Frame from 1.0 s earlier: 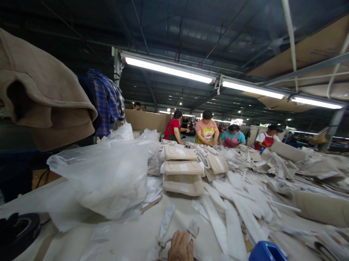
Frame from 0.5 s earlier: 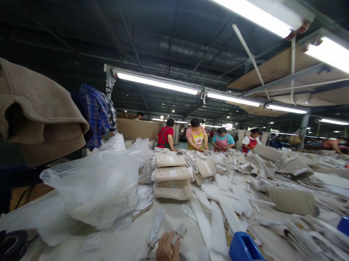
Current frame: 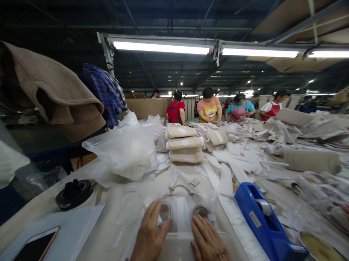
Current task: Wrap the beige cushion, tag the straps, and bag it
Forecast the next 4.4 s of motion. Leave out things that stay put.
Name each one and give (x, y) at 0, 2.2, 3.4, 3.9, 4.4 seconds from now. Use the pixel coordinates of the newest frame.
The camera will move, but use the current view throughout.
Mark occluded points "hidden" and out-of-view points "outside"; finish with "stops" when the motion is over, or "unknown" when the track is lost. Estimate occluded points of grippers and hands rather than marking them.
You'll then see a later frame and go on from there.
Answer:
beige cushion-like bag with coiled straps: (180, 236) hidden (187, 243) (145, 226) (114, 214)

